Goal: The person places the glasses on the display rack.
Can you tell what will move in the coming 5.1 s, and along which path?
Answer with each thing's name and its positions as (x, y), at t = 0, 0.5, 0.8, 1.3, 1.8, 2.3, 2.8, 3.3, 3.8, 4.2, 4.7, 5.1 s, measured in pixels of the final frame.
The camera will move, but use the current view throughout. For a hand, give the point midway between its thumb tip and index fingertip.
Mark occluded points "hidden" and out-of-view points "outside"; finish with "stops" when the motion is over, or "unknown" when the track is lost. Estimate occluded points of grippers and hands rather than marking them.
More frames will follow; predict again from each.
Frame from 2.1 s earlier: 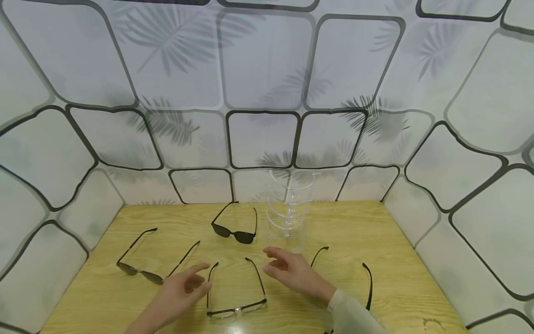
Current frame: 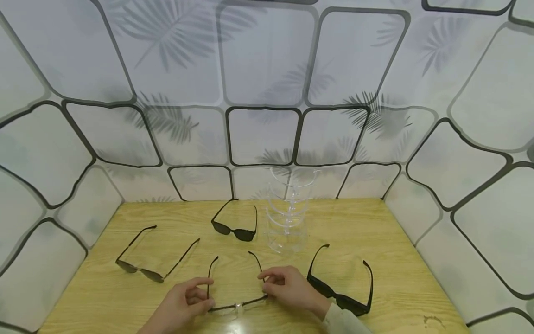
half-rim clear eyeglasses: (239, 305) (246, 294) (253, 286) (266, 278) (281, 267) (288, 252) (290, 242) (289, 234) stops
left hand: (214, 292) (222, 277) (229, 268) (243, 257) (258, 247) (265, 236) (268, 228) (268, 220) stops
right hand: (259, 282) (270, 271) (277, 266) (290, 259) (305, 251) (311, 237) (311, 228) (310, 222) (309, 219) stops

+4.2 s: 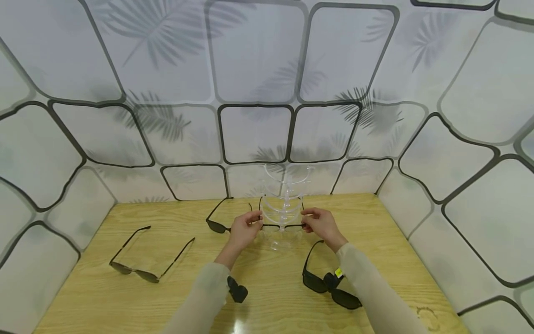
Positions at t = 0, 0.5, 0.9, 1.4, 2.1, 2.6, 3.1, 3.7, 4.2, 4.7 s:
left hand: (263, 217) (263, 217) (263, 218) (264, 218) (262, 220) (277, 235) (298, 253) (307, 260) stops
right hand: (302, 215) (301, 215) (301, 216) (302, 216) (306, 217) (326, 224) (347, 246) (371, 276) (365, 285) (364, 286)

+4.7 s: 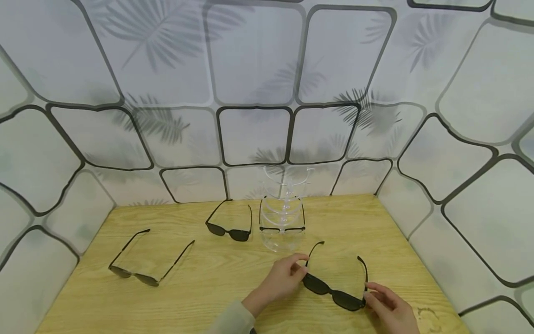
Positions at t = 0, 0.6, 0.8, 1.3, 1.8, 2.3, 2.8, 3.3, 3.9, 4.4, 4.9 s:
thick-framed black sunglasses: (330, 292) (331, 292) (333, 292) (333, 289) (323, 281) (309, 267) (300, 253) (294, 240) (290, 227) (290, 222) (288, 217)
left hand: (309, 264) (309, 264) (310, 265) (308, 267) (295, 263) (280, 252) (273, 240) (268, 229) (266, 217) (266, 213) (265, 207)
right hand: (364, 287) (363, 286) (364, 285) (361, 274) (349, 259) (334, 246) (326, 234) (319, 223) (315, 214) (314, 210) (311, 206)

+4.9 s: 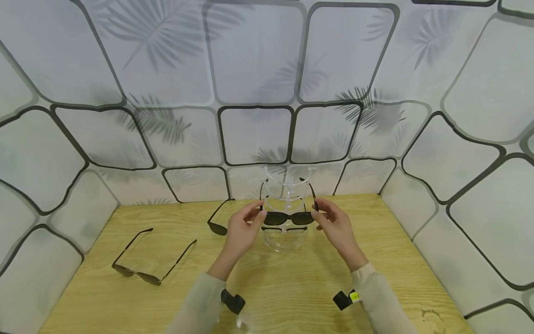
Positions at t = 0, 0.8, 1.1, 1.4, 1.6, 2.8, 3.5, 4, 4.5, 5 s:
left hand: (266, 207) (264, 205) (264, 205) (265, 206) (265, 206) (264, 206) (264, 207) (247, 213) (223, 216) (211, 216)
right hand: (313, 205) (309, 204) (309, 204) (309, 205) (309, 205) (308, 205) (311, 205) (311, 211) (288, 224) (265, 232)

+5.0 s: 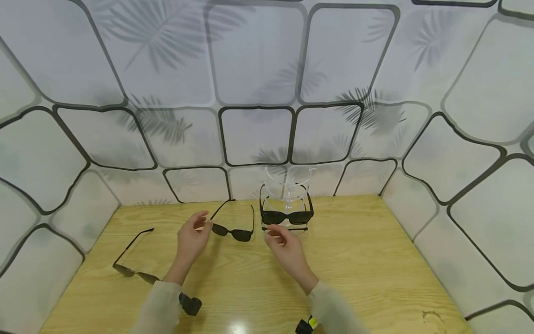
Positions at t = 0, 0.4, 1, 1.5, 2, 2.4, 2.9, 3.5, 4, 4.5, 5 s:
thin-armed black sunglasses: (229, 232) (229, 232) (229, 232) (230, 231) (230, 232) (228, 233) (227, 238) (229, 241) (236, 238) (248, 240) (260, 245)
left hand: (211, 216) (209, 218) (211, 218) (213, 220) (213, 220) (211, 221) (208, 228) (207, 230) (213, 227) (224, 227) (236, 230)
right hand: (266, 232) (255, 235) (246, 236) (248, 235) (248, 233) (246, 233) (248, 229) (250, 227) (259, 222) (272, 223) (286, 229)

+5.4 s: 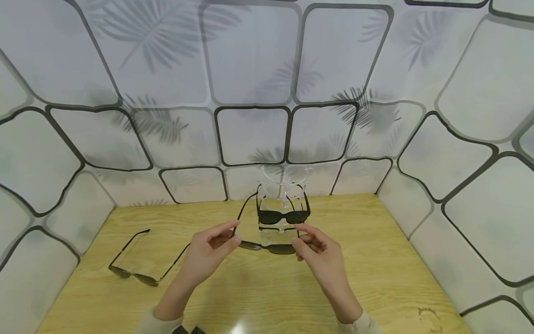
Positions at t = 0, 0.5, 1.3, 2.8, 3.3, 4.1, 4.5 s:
thin-armed black sunglasses: (264, 247) (276, 237) (283, 217) (285, 204) stops
left hand: (241, 230) (252, 223) (259, 208) (261, 196) (262, 196) (261, 196) (249, 202)
right hand: (293, 233) (304, 223) (308, 206) (309, 191) (309, 191) (312, 192) (314, 197)

